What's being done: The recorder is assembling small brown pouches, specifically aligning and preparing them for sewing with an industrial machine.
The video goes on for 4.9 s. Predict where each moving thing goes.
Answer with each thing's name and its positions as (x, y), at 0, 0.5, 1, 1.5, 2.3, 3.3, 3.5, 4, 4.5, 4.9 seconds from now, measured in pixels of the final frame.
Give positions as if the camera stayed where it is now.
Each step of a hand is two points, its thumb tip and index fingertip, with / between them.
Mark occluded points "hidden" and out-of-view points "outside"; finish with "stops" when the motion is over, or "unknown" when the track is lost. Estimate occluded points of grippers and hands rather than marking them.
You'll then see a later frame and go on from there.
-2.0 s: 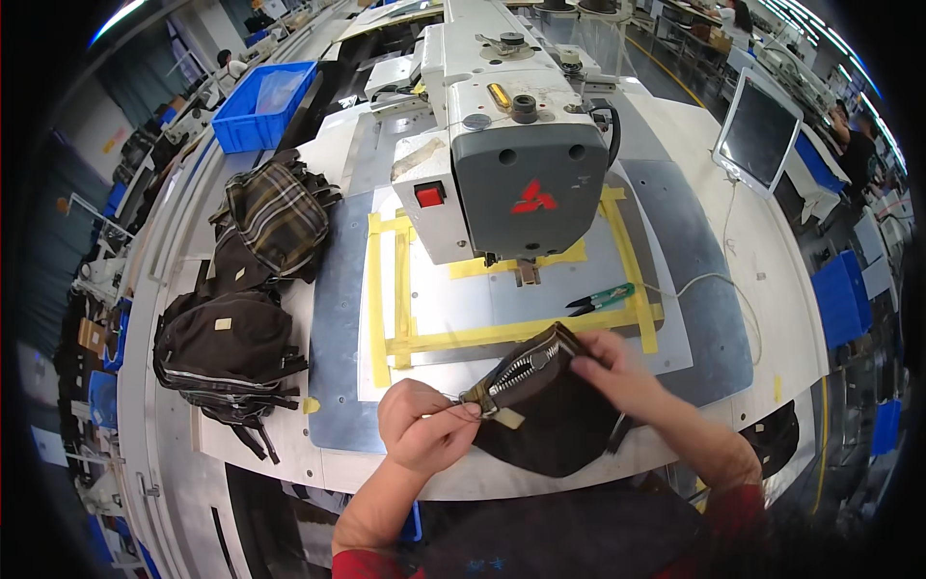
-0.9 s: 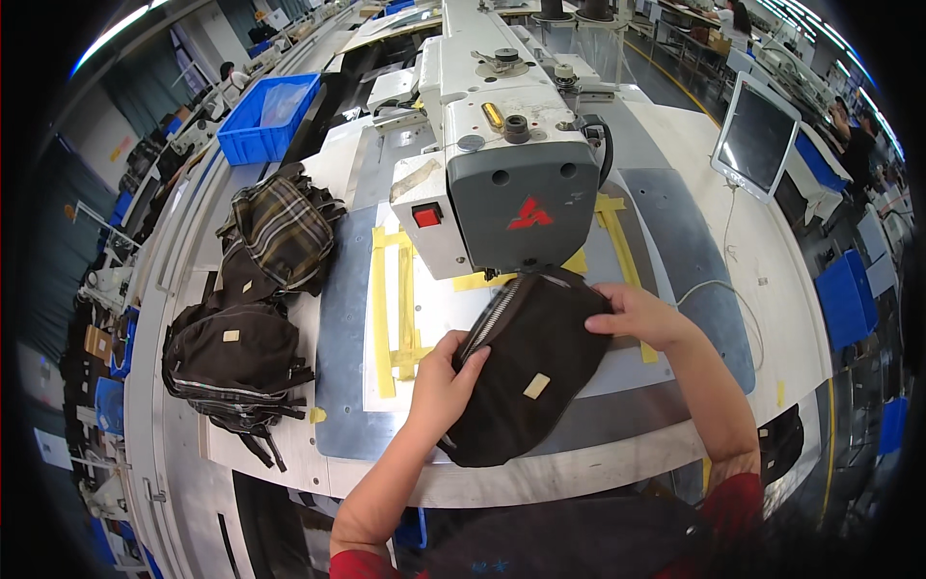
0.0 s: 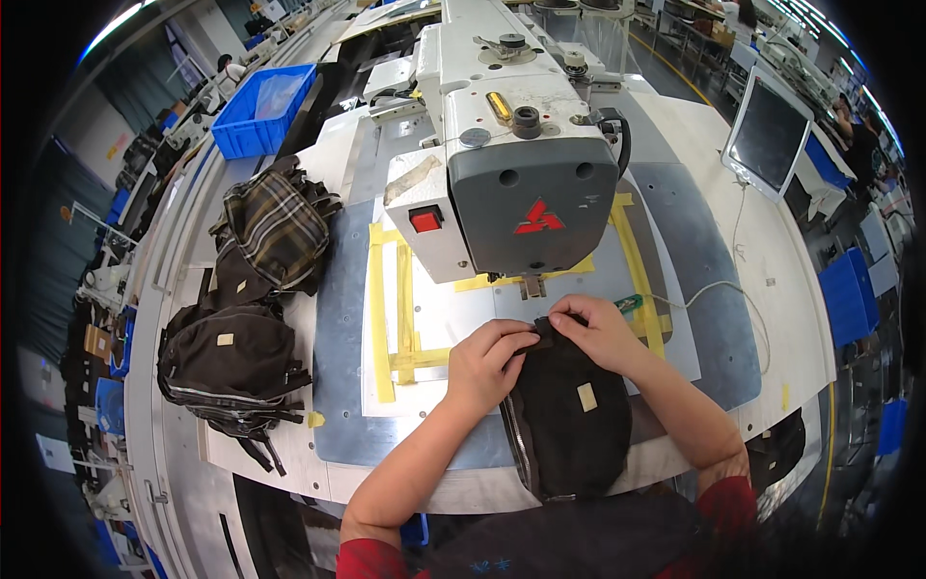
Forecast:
left hand: (523, 345)/(530, 336) (528, 346)/(523, 332) (522, 337)/(524, 335) (525, 339)/(530, 336) (527, 348)/(527, 345) (529, 351)/(524, 345) (530, 347)/(527, 344) (531, 344)/(531, 341) (536, 354)/(529, 346) (537, 359)/(531, 351)
right hand: (551, 317)/(551, 319) (545, 328)/(552, 325) (545, 335)/(544, 326) (547, 345)/(539, 338) (552, 352)/(541, 349) (554, 349)/(545, 344) (549, 348)/(552, 339) (544, 345)/(552, 335) (544, 350)/(549, 343) (544, 354)/(550, 348)

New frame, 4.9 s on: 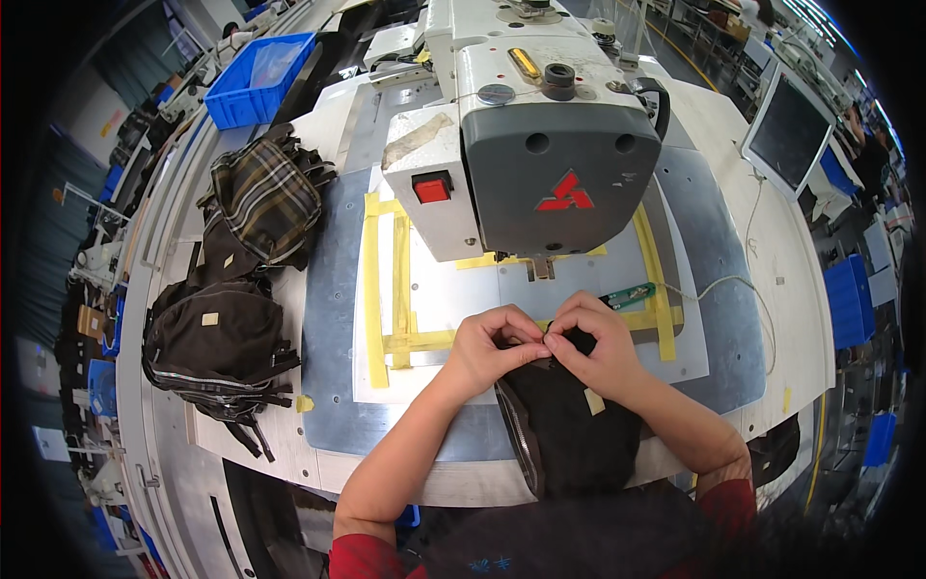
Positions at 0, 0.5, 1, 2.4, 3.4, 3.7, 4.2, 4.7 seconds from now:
left hand: (542, 346)/(536, 337) (529, 330)/(526, 325) (525, 321)/(520, 318) (537, 345)/(541, 337) (534, 345)/(539, 339) (533, 347)/(538, 340) (536, 349)/(540, 344) (542, 360)/(549, 352)
right hand: (550, 341)/(557, 335) (557, 349)/(565, 339) (562, 333)/(559, 325) (562, 315)/(569, 308) (553, 328)/(556, 317) (561, 327)/(553, 310) (558, 331)/(557, 321) (566, 347)/(566, 336)

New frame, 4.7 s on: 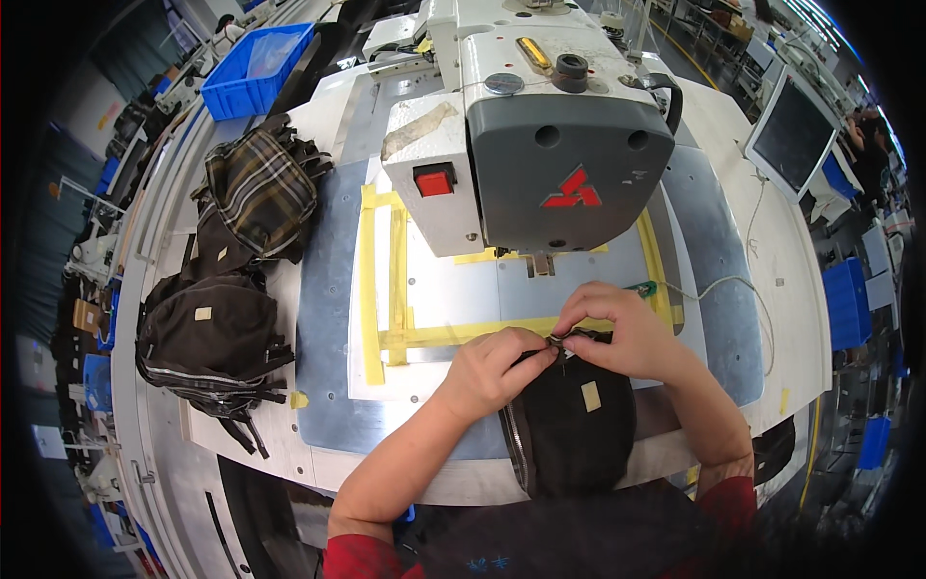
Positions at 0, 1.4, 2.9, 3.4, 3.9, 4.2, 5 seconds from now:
left hand: (542, 358)/(549, 350) (540, 341)/(539, 313) (541, 332)/(537, 321) (535, 323)/(533, 318) (536, 321)/(536, 318) (537, 323)/(536, 319) (541, 333)/(539, 320)
right hand: (567, 346)/(567, 334) (557, 332)/(558, 329) (558, 329)/(559, 316) (564, 331)/(558, 320) (563, 333)/(561, 330) (561, 329)/(561, 323) (553, 327)/(559, 311)

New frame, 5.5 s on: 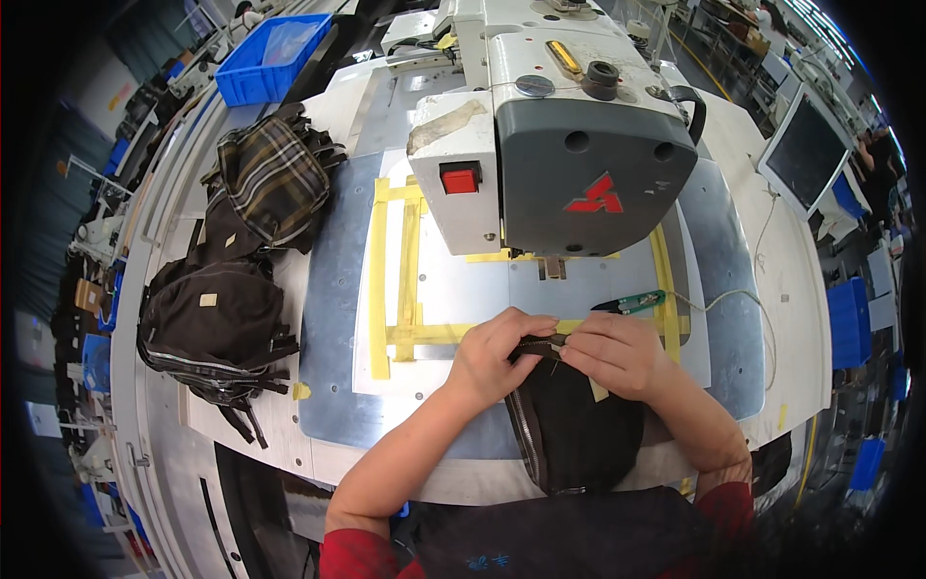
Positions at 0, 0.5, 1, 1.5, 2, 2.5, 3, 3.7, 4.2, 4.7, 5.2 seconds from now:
left hand: (538, 347)/(549, 326) (543, 342)/(530, 337) (540, 336)/(538, 336) (540, 324)/(535, 326) (541, 321)/(540, 324) (543, 331)/(536, 331) (543, 340)/(536, 334) (541, 345)/(538, 326) (542, 339)/(533, 337) (543, 336)/(547, 339) (552, 336)/(550, 342)
right hand: (573, 358)/(573, 350) (556, 331)/(563, 321) (555, 330)/(560, 320) (554, 317)/(559, 310) (550, 330)/(559, 316) (550, 328)/(555, 324) (552, 328)/(557, 324) unknown

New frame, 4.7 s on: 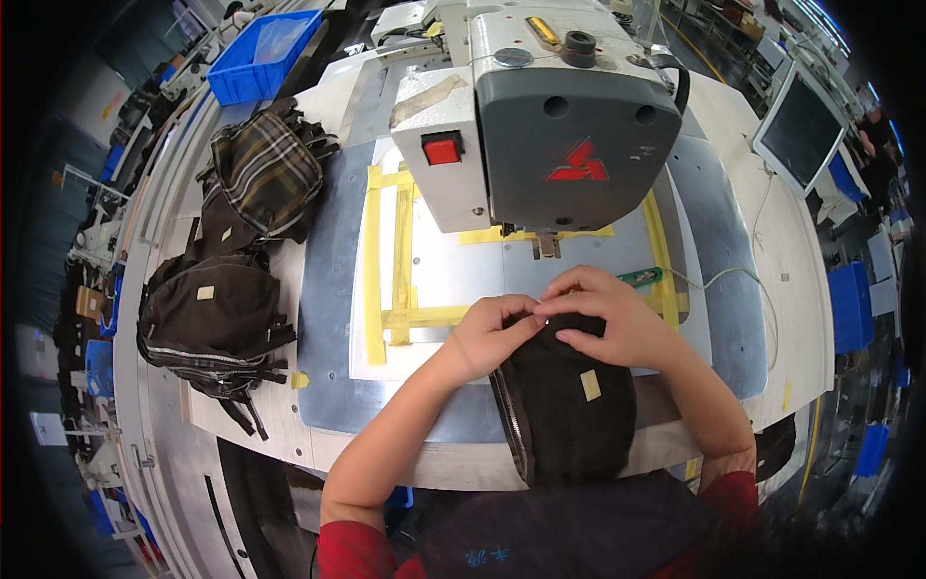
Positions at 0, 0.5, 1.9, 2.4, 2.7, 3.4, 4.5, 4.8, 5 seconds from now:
left hand: (538, 317)/(543, 320) (548, 316)/(546, 323) (551, 325)/(548, 330) (553, 330)/(546, 330) (552, 328)/(547, 329) (548, 343)/(547, 330) (542, 351)/(547, 336) stops
right hand: (562, 333)/(549, 305) (576, 332)/(568, 327) (566, 338)/(566, 330) (577, 339)/(585, 331) (572, 330)/(582, 323) (581, 315)/(583, 298) (573, 344)/(577, 331) (566, 333)/(570, 325) (565, 337)/(565, 329)

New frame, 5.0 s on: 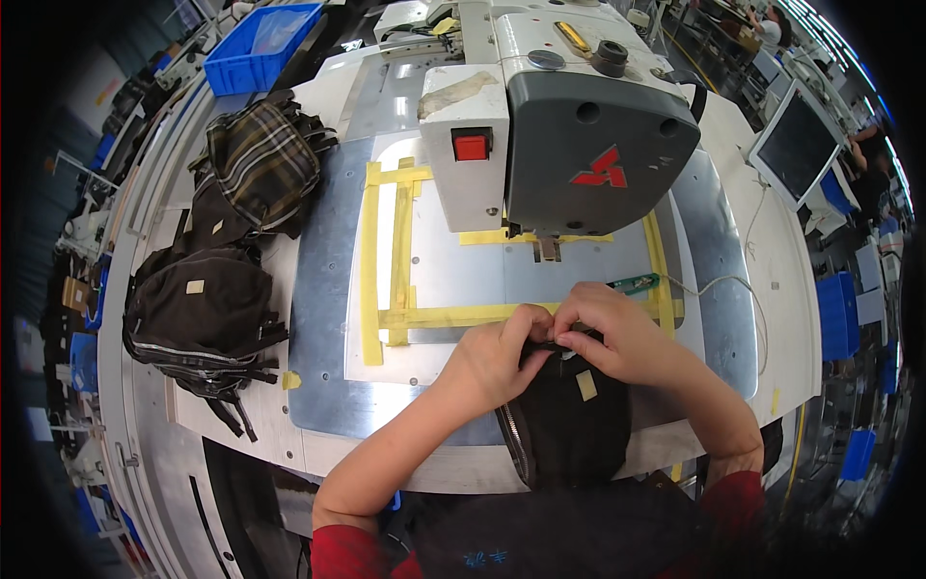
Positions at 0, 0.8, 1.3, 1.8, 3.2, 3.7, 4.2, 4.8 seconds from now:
dark brown zippered pouch: (566, 401) (562, 387) (566, 388) (564, 389) (565, 388) (566, 389) (564, 389) (557, 367)
left hand: (543, 353)/(540, 321) (542, 311)/(531, 303) (533, 318)/(537, 301) (539, 317)/(533, 307) (532, 312)/(528, 309) (535, 316)/(532, 309) (539, 317)/(531, 308) (526, 267)/(515, 264)
right hand: (564, 340)/(565, 332) (557, 310)/(559, 295) (562, 315)/(559, 308) (556, 314)/(559, 301) (560, 312)/(564, 303) (556, 306)/(559, 297) (557, 308)/(559, 295) (555, 265)/(561, 263)

